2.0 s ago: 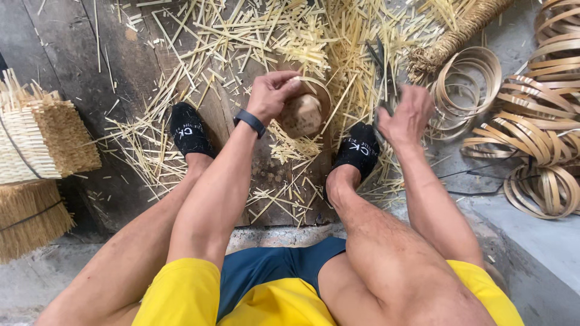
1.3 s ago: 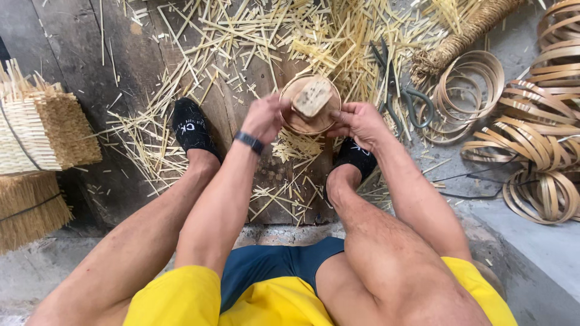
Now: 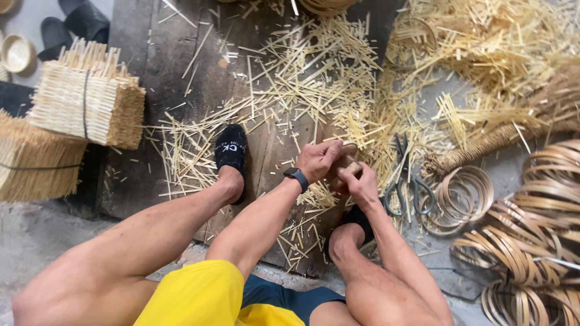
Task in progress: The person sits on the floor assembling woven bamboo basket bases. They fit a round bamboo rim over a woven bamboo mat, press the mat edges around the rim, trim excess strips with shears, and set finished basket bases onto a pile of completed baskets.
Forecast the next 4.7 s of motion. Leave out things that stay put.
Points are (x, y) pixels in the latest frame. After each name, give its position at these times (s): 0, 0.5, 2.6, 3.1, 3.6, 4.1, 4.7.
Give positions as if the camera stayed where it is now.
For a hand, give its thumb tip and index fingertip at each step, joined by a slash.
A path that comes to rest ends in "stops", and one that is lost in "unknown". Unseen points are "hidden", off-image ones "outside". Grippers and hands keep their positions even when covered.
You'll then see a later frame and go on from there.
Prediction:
round wooden mold with block handle: (346, 169) (371, 179) (78, 249) (85, 271) (84, 246) (83, 216) (99, 140)
round woven bamboo basket base: (343, 156) (254, 33) hidden hidden hidden hidden hidden
straw hand broom: (517, 127) (517, 127) (415, 121) (225, 163) (449, 159) (375, 202) (468, 245)
left hand: (337, 140)/(338, 141) (222, 29)/(232, 37) (63, 253)/(62, 250) (63, 294)/(70, 290) (89, 253)/(93, 251) (73, 227)/(75, 224) (169, 137)/(170, 132)
right hand: (341, 171)/(346, 171) (383, 186)/(374, 177) (401, 171)/(413, 132) (252, 187)/(255, 171) (457, 213)/(472, 162) (431, 224)/(429, 202) (497, 263)/(467, 237)

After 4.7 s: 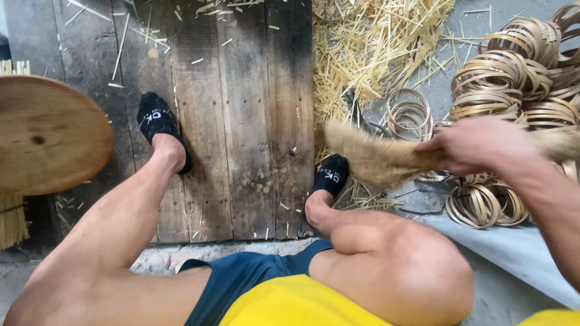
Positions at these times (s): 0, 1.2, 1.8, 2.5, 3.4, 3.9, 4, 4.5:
round wooden mold with block handle: (38, 138) (265, 108) (278, 107) stops
metal shears: (361, 120) (361, 120) (361, 120) (369, 118) (231, 99) (177, 106) (177, 108) (212, 105)
straw hand broom: (421, 156) (482, 41) (389, 40) stops
stack of pale woven bamboo mats: (14, 68) (14, 68) (14, 68) (17, 116) (76, 105) (71, 103) (73, 104) (85, 95)
black binding strap: (8, 140) (8, 140) (8, 140) (21, 111) (121, 100) (114, 97) (114, 97) (82, 92)
left hand: (117, 128)/(117, 124) (245, 106)/(244, 105) (146, 90)/(130, 81) (31, 123)/(37, 125) (101, 82)/(105, 89) (97, 82)/(101, 89) (98, 82)/(101, 90) (60, 78)/(67, 84)
right hand: (447, 163)/(420, 152) (481, 22)/(496, 5) (311, 154)/(307, 148) (369, 134)/(386, 132) (255, 103)/(276, 91) (203, 113)/(217, 101) (201, 114)/(216, 104) (236, 106)/(247, 95)

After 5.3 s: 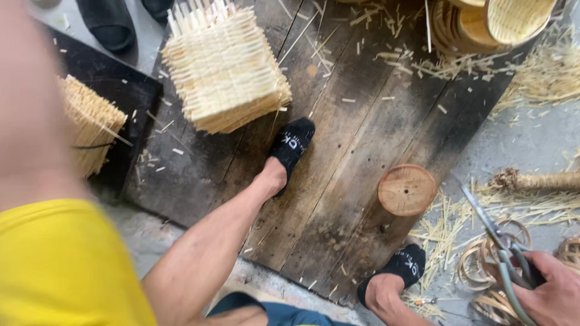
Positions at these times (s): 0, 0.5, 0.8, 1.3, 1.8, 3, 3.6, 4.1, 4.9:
metal shears: (500, 246) (462, 284) (464, 283) (439, 242) (457, 261) stops
stack of pale woven bamboo mats: (227, 71) (227, 71) (227, 71) (231, 69) (236, 78) (249, 98) stops
round bamboo rim: hidden hidden hidden hidden hidden hidden (508, 239) (509, 311) (415, 209)
left hand: (300, 165)/(288, 147) (543, 184)/(533, 119) (480, 151)/(473, 113) (278, 174)/(260, 149) (275, 136)/(269, 120) (360, 177)/(355, 166) (384, 174)/(377, 151) (508, 265)/(509, 256) (431, 176)/(441, 202)
right hand: (493, 272)/(511, 269) (440, 294)/(450, 293) (434, 284)/(444, 287) (428, 254)/(445, 251) (429, 229)/(430, 224) (406, 196)/(410, 194) (482, 232)/(483, 234) (533, 291)/(551, 288) (504, 228)/(498, 212)

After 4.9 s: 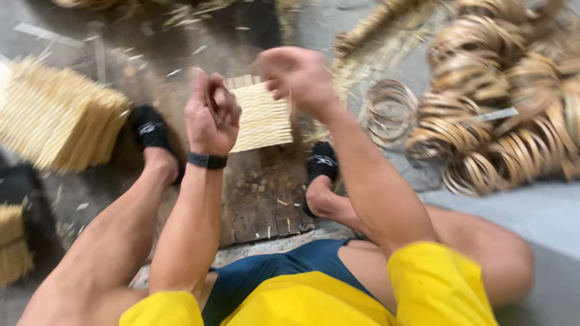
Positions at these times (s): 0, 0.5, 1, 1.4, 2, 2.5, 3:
round bamboo rim: (217, 104) (260, 122) (251, 112) (256, 119) stops
left hand: (199, 72)/(226, 84) (234, 87)/(230, 102) (223, 101)/(221, 102) (232, 120)/(228, 116) (231, 120)/(224, 116) (229, 122)/(223, 118) (230, 116)/(224, 114)
right hand: (265, 67)/(261, 60) (275, 80)/(290, 103) (277, 102)/(279, 97) (277, 108)/(278, 104) (275, 105)/(274, 105) stops

